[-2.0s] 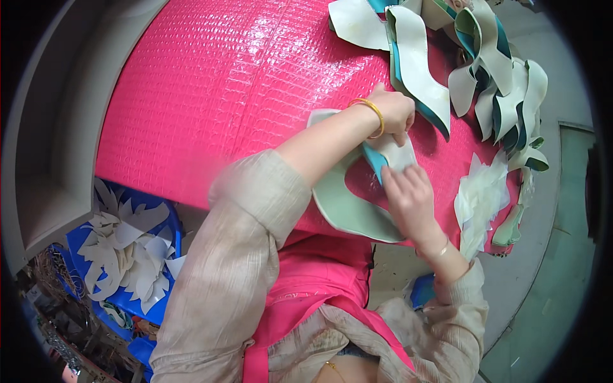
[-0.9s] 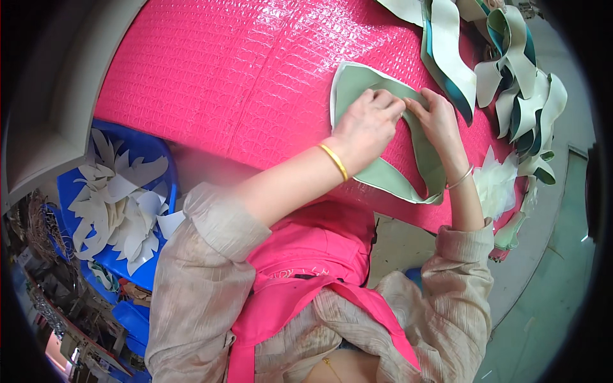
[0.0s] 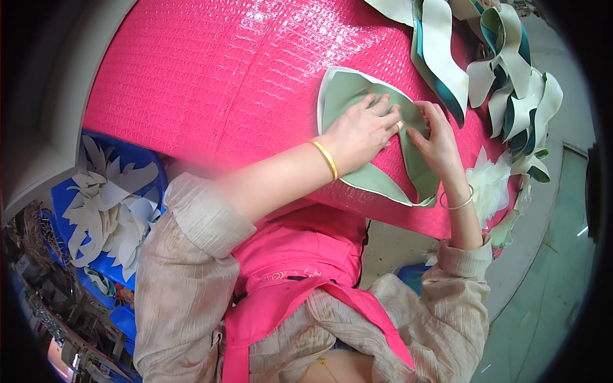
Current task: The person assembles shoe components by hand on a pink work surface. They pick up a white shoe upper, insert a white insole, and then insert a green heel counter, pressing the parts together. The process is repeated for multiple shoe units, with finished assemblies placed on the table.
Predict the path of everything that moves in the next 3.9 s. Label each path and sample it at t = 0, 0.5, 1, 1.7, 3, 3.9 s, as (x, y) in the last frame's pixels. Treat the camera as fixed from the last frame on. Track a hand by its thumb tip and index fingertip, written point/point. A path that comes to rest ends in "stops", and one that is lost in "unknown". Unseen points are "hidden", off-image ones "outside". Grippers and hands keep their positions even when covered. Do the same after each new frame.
mint green shoe upper: (379, 137) (377, 145) (367, 146) (361, 144) (351, 105) (351, 121)
left hand: (383, 140)/(397, 121) (384, 138)/(397, 126) (377, 142)/(395, 131) (357, 106)/(372, 84) (332, 63)/(344, 74) (369, 42)/(371, 49)
right hand: (411, 131)/(415, 105) (421, 177)/(427, 141) (409, 183)/(392, 148) (378, 146)/(385, 99) (342, 133)/(361, 150) (380, 215)/(411, 174)

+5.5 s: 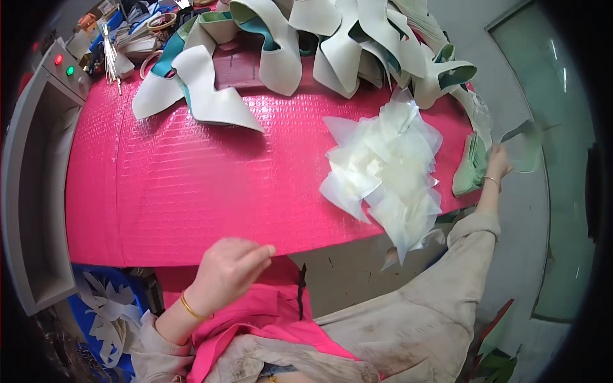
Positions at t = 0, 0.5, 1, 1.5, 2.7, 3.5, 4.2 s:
mint green shoe upper: (522, 148) (461, 165) hidden hidden hidden hidden hidden
white curved heel stiffener: hidden hidden hidden hidden (49, 272) (61, 283) (64, 289)
white curved heel stiffener: hidden hidden hidden hidden (153, 369) (97, 327) (82, 288)
left hand: (266, 267)/(269, 251) (282, 291)/(279, 277) (132, 335)/(131, 332) (106, 323)/(104, 322) outside/(122, 382) (88, 325)/(85, 325) (69, 287)/(72, 291)
right hand: (494, 145)/(496, 147) (457, 144)/(460, 142) (213, 167)/(191, 153) (132, 287)/(125, 274) (48, 250)/(46, 246) (59, 267)/(56, 267) (90, 64)/(98, 64)

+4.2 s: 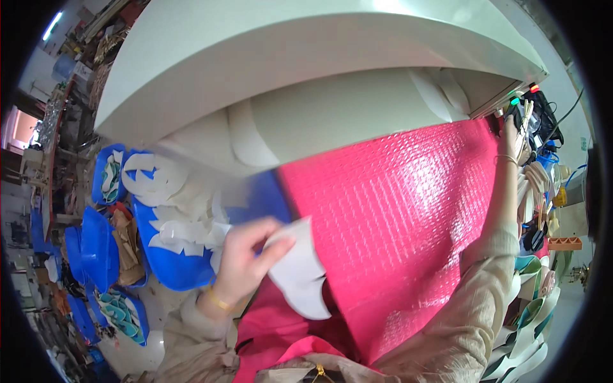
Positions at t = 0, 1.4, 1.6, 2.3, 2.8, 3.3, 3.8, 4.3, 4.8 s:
white curved heel stiffener: (300, 268) (312, 138) (309, 136) (309, 132) (306, 129) (271, 134) stops
white curved heel stiffener: hidden hidden hidden hidden hidden hidden (93, 188) (152, 296) (247, 315)
white curved heel stiffener: hidden hidden hidden hidden hidden hidden (73, 194) (118, 268) (207, 261)
left hand: (291, 244)/(282, 245) (287, 121)/(282, 110) (292, 118)/(285, 104) (282, 119)/(279, 109) (255, 201)/(257, 196) (166, 166)/(167, 168) (85, 211)/(87, 196) (118, 281)/(132, 265) (217, 289)/(233, 285)
right hand: (508, 114)/(503, 119) (300, 73)/(301, 65) (295, 75)/(297, 66) (287, 76)/(290, 65) (311, 79)/(310, 67) (378, 182)/(362, 174) (174, 270)/(158, 240) (158, 297)/(163, 289) (266, 317)/(264, 314)

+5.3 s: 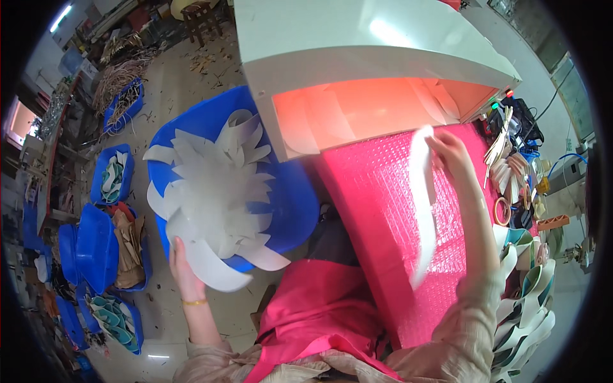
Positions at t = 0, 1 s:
white curved heel stiffener: (422, 201) (368, 116)
white curved heel stiffener: (209, 260) (309, 221)
left hand: (173, 238)/(181, 228) (308, 264)/(308, 234)
right hand: (428, 137)/(427, 142) (357, 79)/(357, 87)

